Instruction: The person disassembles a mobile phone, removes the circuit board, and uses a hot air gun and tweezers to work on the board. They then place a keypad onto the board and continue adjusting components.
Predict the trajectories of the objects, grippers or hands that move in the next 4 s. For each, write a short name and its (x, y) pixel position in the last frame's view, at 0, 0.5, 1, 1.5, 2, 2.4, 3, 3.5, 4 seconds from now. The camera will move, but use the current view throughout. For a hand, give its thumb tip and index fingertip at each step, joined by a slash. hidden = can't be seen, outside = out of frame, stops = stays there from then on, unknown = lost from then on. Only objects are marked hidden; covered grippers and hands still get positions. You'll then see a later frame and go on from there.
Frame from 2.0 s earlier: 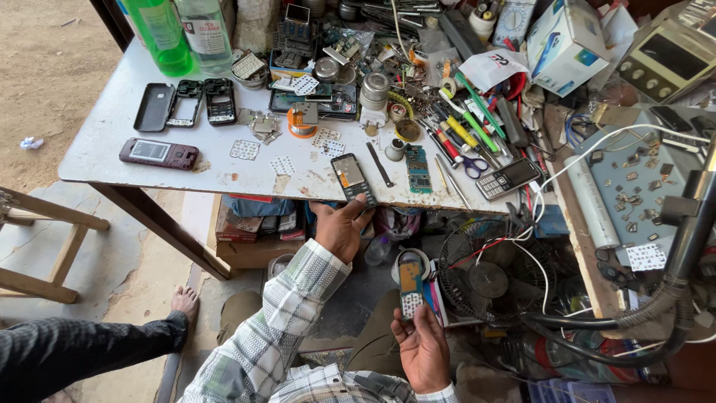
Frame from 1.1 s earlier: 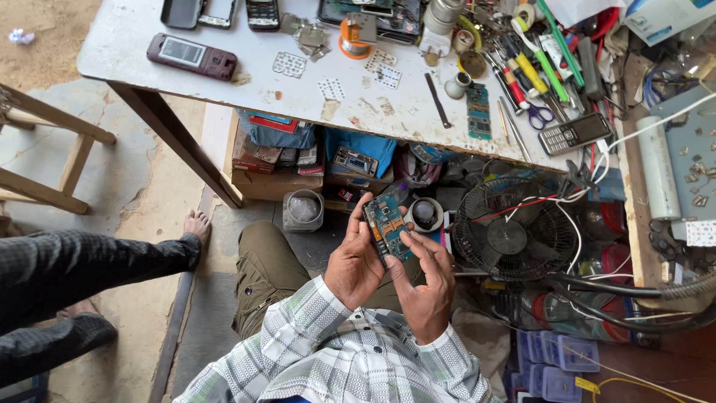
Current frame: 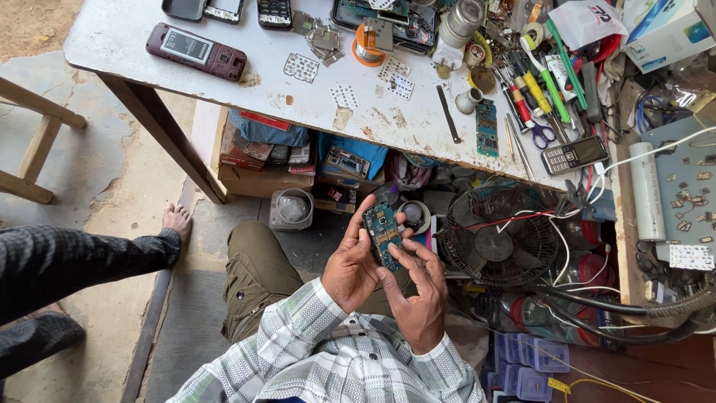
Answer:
black phone front housing: hidden (377, 233) (319, 114) (306, 92) stops
teal phone circuit board: (385, 236) (411, 231) (434, 156) (410, 100) (342, 120) (257, 184) (245, 193) (243, 200) (255, 211)
small silver shield plate: (324, 41) (324, 41) (324, 41) (324, 41) (324, 41) (324, 41) (318, 13) outside (302, 25)
left hand: (362, 229)/(371, 196) (358, 224)/(367, 192) (338, 134)/(265, 86) (326, 95)/(244, 36) (318, 123)/(322, 100) (253, 180)/(254, 164) (246, 196)/(235, 172) (238, 206)/(223, 178) (249, 219)/(237, 189)
right hand: (380, 273)/(393, 247) (402, 265)/(435, 241) (439, 195)/(468, 156) (444, 126)/(425, 103) (361, 156)/(382, 102) (310, 32)/outside (275, 19)/(281, 2) outside (285, 1)/outside

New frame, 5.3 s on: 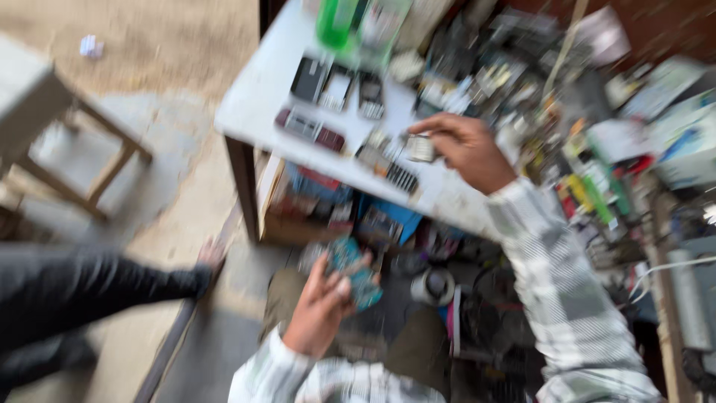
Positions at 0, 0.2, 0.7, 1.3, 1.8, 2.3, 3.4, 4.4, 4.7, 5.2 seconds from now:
teal phone circuit board: (354, 273) (371, 280) (418, 313) (430, 311) (433, 310) (434, 310) (429, 305) (418, 301) (436, 299) (444, 288)
small silver shield plate: (420, 148) (431, 266) (427, 327) (440, 320) (449, 325) (444, 321) (442, 313) (431, 311) hidden hidden
left hand: (347, 281)/(344, 246) (361, 292)/(358, 254) (413, 331)/(409, 291) (425, 329)/(413, 287) (415, 310)/(426, 286) (415, 310)/(424, 284) (434, 317)/(422, 281) (427, 314)/(400, 267) (432, 311)/(431, 297) (455, 297)/(450, 288)
right hand: (432, 139)/(413, 129) (433, 255)/(415, 252) (431, 339)/(428, 324) (434, 340)/(460, 314) (441, 338)/(470, 316) (436, 336)/(459, 315) (441, 336)/(443, 319) (443, 322)/(444, 317) (453, 330)/(466, 326) (462, 312)/(472, 316)

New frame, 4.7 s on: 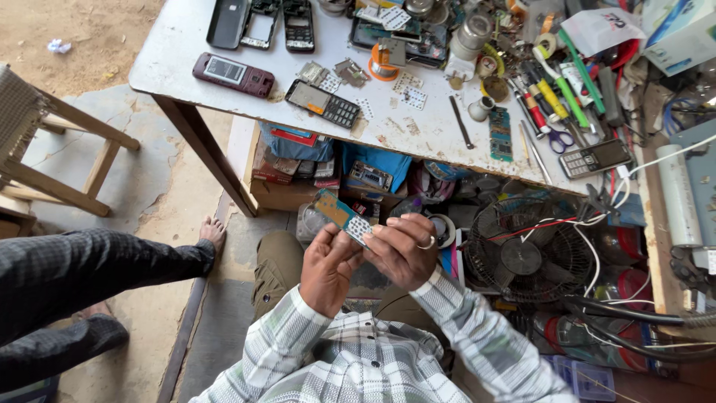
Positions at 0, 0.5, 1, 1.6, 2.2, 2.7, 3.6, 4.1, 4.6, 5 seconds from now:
teal phone circuit board: (345, 218) (334, 202) (238, 144) (307, 140) (345, 135) (353, 140) (373, 121) (376, 96) (382, 98) (383, 100)
steel tweezers: (536, 152) (536, 152) (536, 152) (536, 152) (536, 152) (536, 152) (536, 152) (529, 63) (553, 45) (506, 62)
round tin of brown flux: (496, 88) (496, 88) (496, 88) (496, 88) (496, 88) (496, 88) (496, 88) (496, 88) (496, 88) (487, 72)
left hand: (344, 231)/(348, 219) (345, 209)/(344, 202) (262, 155)/(258, 148) (323, 154)/(320, 145) (359, 149)/(356, 143) (363, 156)/(361, 152) (381, 132)/(378, 128) (385, 106)/(383, 103) (389, 109)/(387, 109) (391, 110)/(386, 111)
right hand: (362, 245)/(369, 239) (363, 225)/(365, 226) (339, 198)/(352, 166) (347, 151)/(343, 146) (381, 148)/(374, 147) (388, 158)/(386, 149) (543, 146)/(556, 129) (519, 46)/(530, 42) (530, 38)/(529, 35) (485, 62)/(518, 25)

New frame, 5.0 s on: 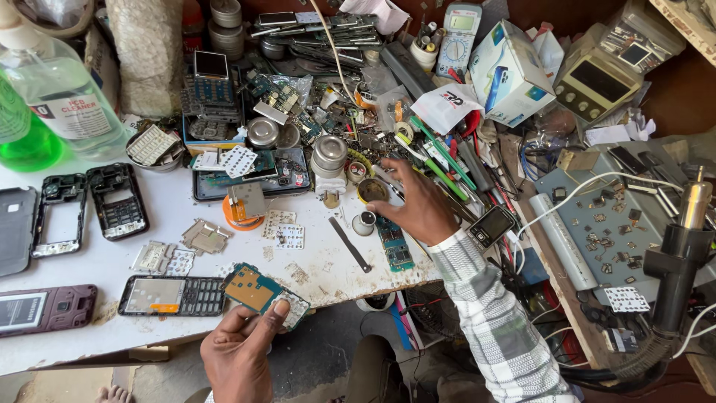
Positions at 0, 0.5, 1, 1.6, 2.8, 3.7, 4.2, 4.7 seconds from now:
teal phone circuit board: (266, 297) (262, 299) (263, 300) (264, 301) (258, 309) (256, 312) (264, 324) (266, 326)
steel tweezers: (388, 179) (397, 171) (404, 169) hidden (376, 199) (383, 203) (351, 256) (351, 252)
round tin of brown flux: (374, 191) (387, 186) (405, 170) (392, 190) stops
small metal nozzle: (364, 223) (364, 223) (364, 223) (379, 212) hidden hidden (416, 258) (416, 258)
left hand: (279, 308)/(274, 306) (275, 313)/(271, 305) (278, 312)/(273, 306) (277, 315)/(273, 306) (272, 323)/(273, 321) (271, 325)/(269, 322) (278, 332)/(277, 328) (281, 335)/(278, 329)
right hand: (369, 206)/(388, 159) (379, 202)/(400, 153) (385, 190)/(409, 150) (373, 219)/(382, 199) (344, 221)/(351, 215) (344, 233)/(352, 226) (321, 308)/(333, 296) (320, 307)/(330, 296)

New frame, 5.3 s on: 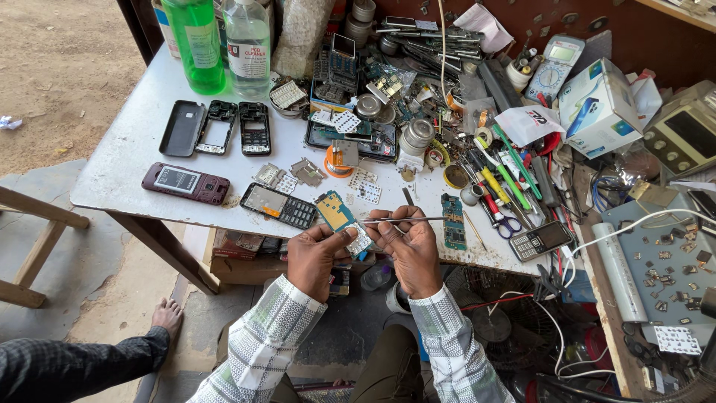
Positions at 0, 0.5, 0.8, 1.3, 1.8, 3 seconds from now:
right hand: (385, 223)/(393, 216) (390, 219)/(399, 215) (387, 223)/(394, 222) (385, 226)/(392, 224) (391, 217)/(396, 211) (414, 240)/(413, 224)

